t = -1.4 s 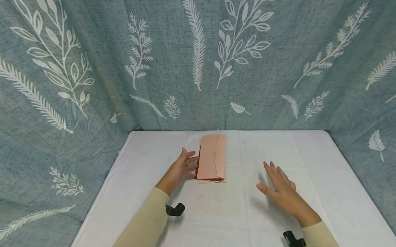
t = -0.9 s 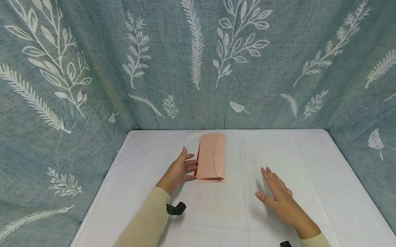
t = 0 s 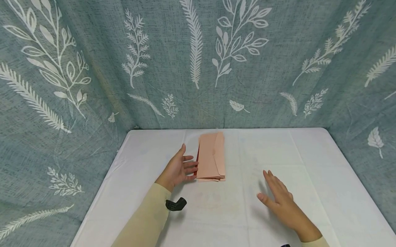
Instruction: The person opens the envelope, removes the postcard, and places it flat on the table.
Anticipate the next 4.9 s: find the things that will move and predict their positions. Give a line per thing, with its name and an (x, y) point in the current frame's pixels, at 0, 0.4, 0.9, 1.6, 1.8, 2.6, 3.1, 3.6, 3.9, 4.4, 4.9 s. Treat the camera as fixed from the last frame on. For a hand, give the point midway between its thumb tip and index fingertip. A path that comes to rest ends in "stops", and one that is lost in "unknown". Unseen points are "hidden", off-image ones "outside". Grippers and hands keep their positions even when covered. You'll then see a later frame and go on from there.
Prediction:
pink envelope: (211, 154) (212, 154) (213, 153) (215, 154) (216, 154) (217, 154) (217, 154) (217, 154) (217, 154) (218, 157) (223, 162)
left hand: (183, 150) (182, 150) (184, 150) (187, 153) (188, 153) (190, 154) (202, 156) (205, 155) (206, 156) (213, 164) (217, 171)

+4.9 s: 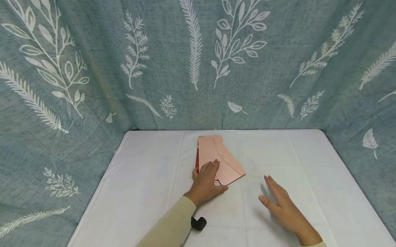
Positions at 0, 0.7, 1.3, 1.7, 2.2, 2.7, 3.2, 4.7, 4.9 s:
pink envelope: (221, 163) (227, 173) (231, 188) (234, 195) (235, 208) stops
left hand: (215, 172) (216, 189) (219, 203) (221, 214) (220, 228) (223, 215) (224, 213) unknown
right hand: (252, 183) (253, 184) (253, 185) (252, 186) (251, 188) (248, 190) (242, 195) (226, 205) (226, 205)

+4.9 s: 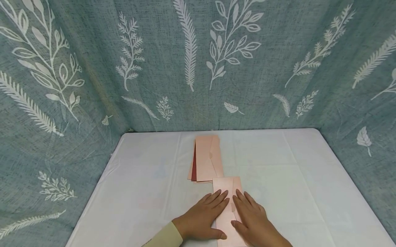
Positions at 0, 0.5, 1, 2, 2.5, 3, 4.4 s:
right hand: (223, 205) (223, 206) (224, 205) (230, 202) (237, 200) (243, 201) (243, 204)

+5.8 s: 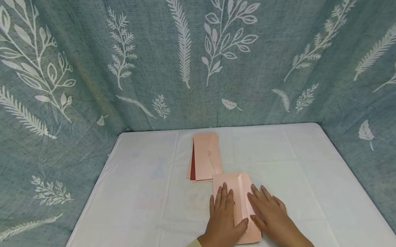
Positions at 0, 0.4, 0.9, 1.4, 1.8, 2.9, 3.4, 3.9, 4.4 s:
right hand: (239, 202) (235, 203) (232, 207) (232, 206) (234, 207) (236, 208) (240, 205) (242, 203) (246, 201)

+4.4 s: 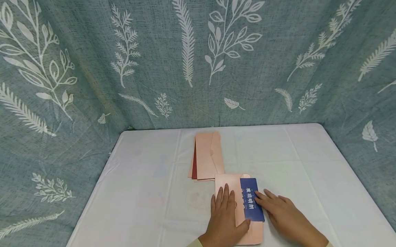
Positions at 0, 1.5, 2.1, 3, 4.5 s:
right hand: (248, 201) (256, 192) (262, 181) (253, 183) (250, 181)

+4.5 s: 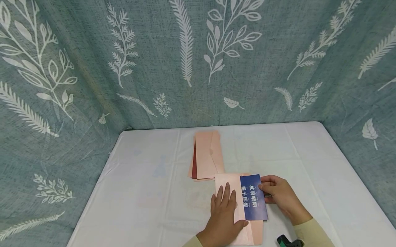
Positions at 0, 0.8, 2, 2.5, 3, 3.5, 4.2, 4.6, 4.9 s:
blue postcard with white characters: (253, 197) (256, 197) (273, 192) (277, 192) (284, 190) (287, 188) stops
right hand: (249, 181) (254, 181) (272, 177) (277, 177) (283, 174) (287, 172) (290, 170) (294, 171) (289, 171)

